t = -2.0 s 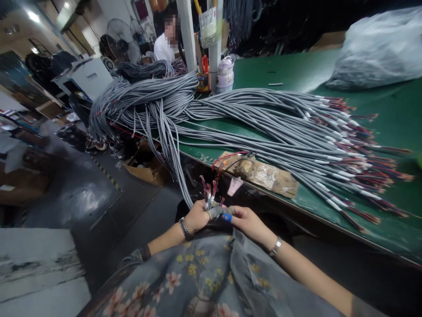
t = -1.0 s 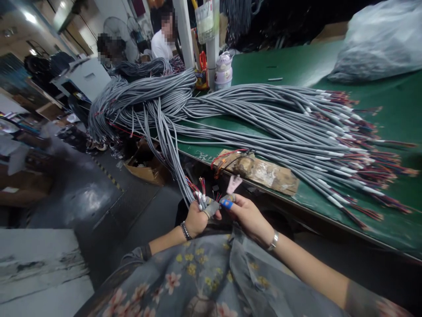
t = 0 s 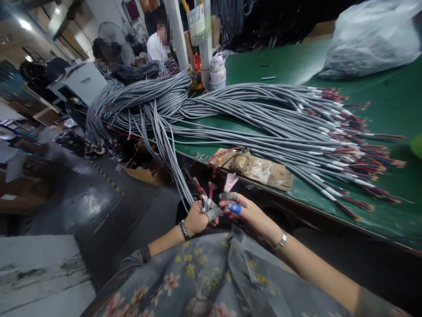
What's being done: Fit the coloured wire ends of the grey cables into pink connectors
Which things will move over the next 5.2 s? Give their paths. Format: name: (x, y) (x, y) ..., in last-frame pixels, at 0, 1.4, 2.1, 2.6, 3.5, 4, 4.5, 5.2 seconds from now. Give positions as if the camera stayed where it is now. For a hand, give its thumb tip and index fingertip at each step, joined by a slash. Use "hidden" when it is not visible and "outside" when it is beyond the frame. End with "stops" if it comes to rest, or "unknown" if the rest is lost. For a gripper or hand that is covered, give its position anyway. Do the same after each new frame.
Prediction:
left hand: (226, 209)/(216, 218) (227, 201)/(219, 210) (227, 199)/(220, 207) (227, 203)/(220, 212) (228, 198)/(221, 208) (225, 198)/(221, 208) (226, 196)/(221, 207) (220, 197)/(218, 207)
right hand: (224, 205)/(222, 201) (231, 175)/(225, 186) (233, 173)/(223, 178) (236, 175)/(225, 184) (234, 174)/(226, 181) (232, 176)/(226, 182) stops

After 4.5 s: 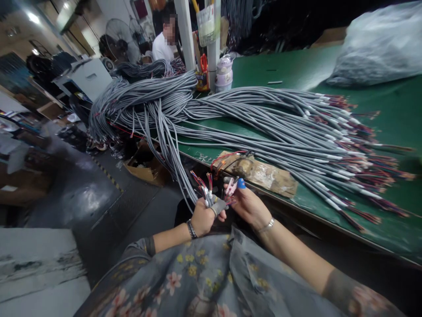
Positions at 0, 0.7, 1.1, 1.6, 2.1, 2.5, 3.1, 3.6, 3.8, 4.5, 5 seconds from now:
left hand: (228, 200)/(222, 210) (223, 200)/(219, 210) (224, 197)/(221, 209) (226, 198)/(223, 209) (226, 200)/(222, 211) (224, 203)/(219, 214) (227, 203)/(221, 212) (227, 202)/(221, 209) (227, 200)/(220, 208) (224, 200)/(219, 209) (226, 208)/(218, 218)
right hand: (234, 179)/(226, 183) (236, 181)/(228, 185) (237, 183)/(234, 191) (236, 178)/(227, 184) (242, 177)/(229, 184) (235, 181)/(229, 183) (236, 181)/(230, 186) (236, 181)/(229, 184) (236, 182)/(228, 183) (243, 179)/(231, 187) (225, 207)/(224, 207)

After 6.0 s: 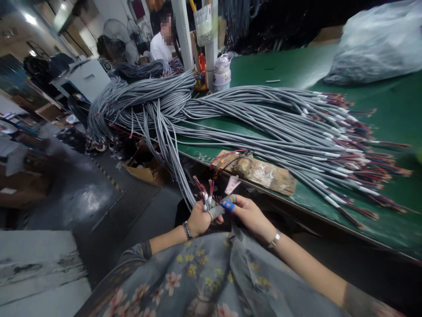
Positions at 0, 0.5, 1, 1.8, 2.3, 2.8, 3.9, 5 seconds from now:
left hand: (226, 207)/(221, 218) (226, 206)/(222, 218) (225, 201)/(221, 212) (230, 199)/(225, 208) (230, 199)/(225, 211) (228, 200)/(224, 210) (230, 198)/(225, 210) (231, 208)/(224, 217)
right hand: (223, 203)/(224, 207) (223, 200)/(227, 204) (237, 182)/(230, 191) (238, 180)/(233, 190) (236, 177)/(227, 185) (237, 176)/(227, 183) (235, 176)/(227, 182) (228, 207)/(226, 204)

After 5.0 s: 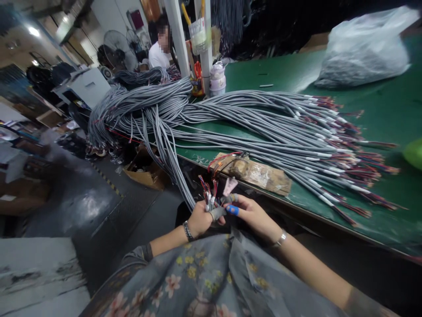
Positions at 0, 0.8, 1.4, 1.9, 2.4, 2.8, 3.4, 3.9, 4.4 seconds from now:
left hand: (229, 209)/(223, 219) (228, 202)/(224, 212) (230, 201)/(225, 213) (227, 204)/(222, 214) (231, 211)/(221, 221) (226, 208)/(221, 219) (225, 197)/(222, 209) (228, 198)/(224, 209) (223, 200)/(221, 211)
right hand: (225, 208)/(224, 205) (231, 180)/(226, 191) (232, 179)/(225, 186) (234, 185)/(223, 193) (220, 205)/(221, 207) (220, 203)/(223, 206) (233, 178)/(226, 187) (233, 177)/(222, 183) (233, 180)/(225, 186)

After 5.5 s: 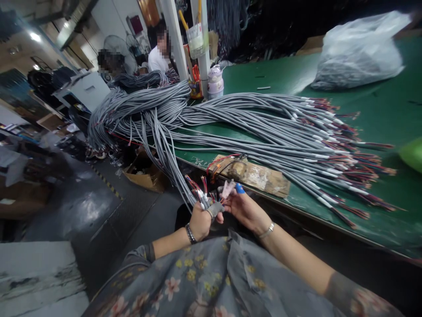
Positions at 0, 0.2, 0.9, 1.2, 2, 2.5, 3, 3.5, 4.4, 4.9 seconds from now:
left hand: (223, 201)/(221, 212) (222, 205)/(220, 218) (224, 209)/(222, 222) (228, 213)/(224, 225) (220, 204)/(219, 217) (231, 203)/(226, 213) (230, 203)/(226, 213) (227, 205)/(224, 215) (228, 204)/(225, 215) (224, 205)/(223, 214)
right hand: (234, 184)/(224, 193) (227, 198)/(222, 203) (223, 209)/(223, 209) (220, 207)/(223, 211) (223, 204)/(227, 210) (233, 181)/(220, 190) (232, 178)/(223, 186) (236, 179)/(225, 190) (233, 180)/(225, 188) (230, 184)/(227, 188)

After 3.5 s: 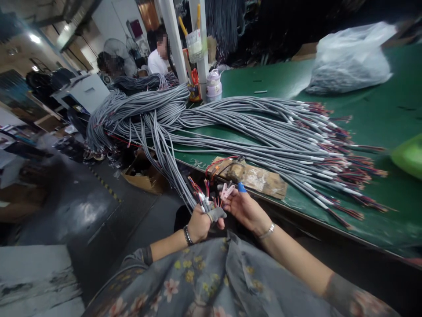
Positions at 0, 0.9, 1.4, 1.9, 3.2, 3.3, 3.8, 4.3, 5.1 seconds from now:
bunch of grey cables with coloured wire ends: (184, 192) (184, 192) (183, 193) (184, 192) (184, 192) (185, 192) (184, 192) (183, 198) (185, 202)
left hand: (226, 207)/(223, 217) (227, 206)/(224, 216) (223, 206)/(222, 216) (224, 203)/(222, 212) (222, 199)/(221, 210) (222, 200)/(221, 211) (221, 202)/(220, 211) (229, 217)/(225, 222) (229, 216)/(229, 225)
right hand: (235, 181)/(224, 191) (232, 182)/(224, 189) (229, 185)/(225, 190) (229, 186)/(224, 192) (232, 184)/(224, 192) (231, 183)/(221, 189) (236, 182)/(225, 189) (226, 213)/(225, 212) (226, 217)/(230, 221)

